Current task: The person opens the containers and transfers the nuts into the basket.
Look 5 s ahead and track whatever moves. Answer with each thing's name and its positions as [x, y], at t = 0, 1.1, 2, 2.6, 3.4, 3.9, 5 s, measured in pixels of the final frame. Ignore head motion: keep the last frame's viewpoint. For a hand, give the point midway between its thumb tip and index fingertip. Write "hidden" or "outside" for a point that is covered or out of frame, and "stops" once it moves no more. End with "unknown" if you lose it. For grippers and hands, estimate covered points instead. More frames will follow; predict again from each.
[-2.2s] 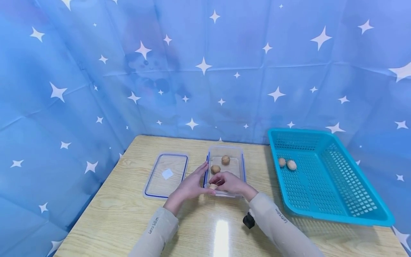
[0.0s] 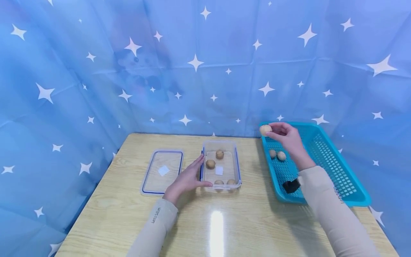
large pale walnut: [265, 130] [289, 148] [289, 156] stops
right hand: [273, 128] [295, 146] [295, 153] [297, 148] [278, 130] [258, 131] [219, 157]

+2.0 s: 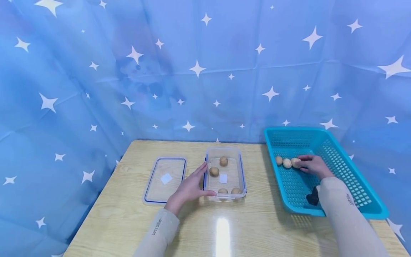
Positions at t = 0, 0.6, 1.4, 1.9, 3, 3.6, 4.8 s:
right hand: [303, 159] [304, 154] [283, 135] [262, 137] [222, 164] [217, 172] [220, 161]

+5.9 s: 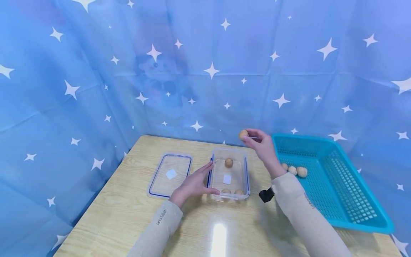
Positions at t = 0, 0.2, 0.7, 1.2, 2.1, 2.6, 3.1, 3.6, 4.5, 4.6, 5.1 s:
brown walnut: [243, 135] [250, 133] [270, 128] [286, 132] [307, 150] [312, 166] [310, 167] stops
right hand: [249, 133] [256, 131] [276, 127] [293, 131] [311, 149] [320, 164] unknown

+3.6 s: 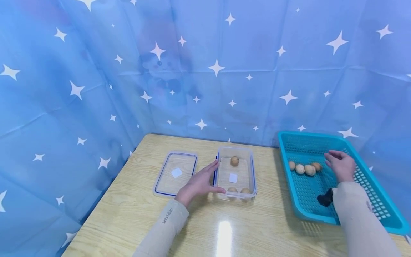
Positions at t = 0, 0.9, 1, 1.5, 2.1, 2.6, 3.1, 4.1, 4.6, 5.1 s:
brown walnut: [234, 161] [234, 161] [234, 161] [234, 161] [239, 160] [223, 166] [223, 170] [223, 169] [243, 144] [271, 134]
right hand: [330, 152] [286, 129] [279, 130] [253, 145] [238, 157] [230, 166] [229, 170] [230, 167] [249, 143] [277, 133]

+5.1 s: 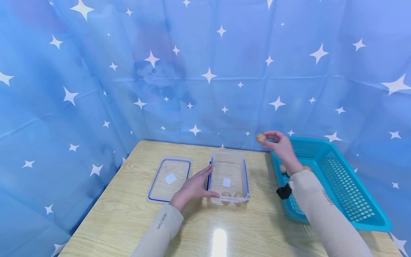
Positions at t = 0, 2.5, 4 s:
brown walnut: [261, 138] [311, 174] [311, 174]
right hand: [268, 137] [315, 160] [248, 159]

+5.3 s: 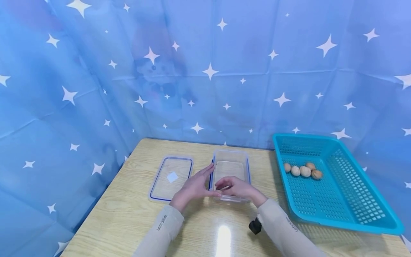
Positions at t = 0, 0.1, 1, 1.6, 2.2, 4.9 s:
tan walnut: hidden hidden [219, 189] [221, 174] [250, 144] [320, 170]
right hand: [223, 189] [223, 190] [223, 188] [228, 173] [257, 143] unknown

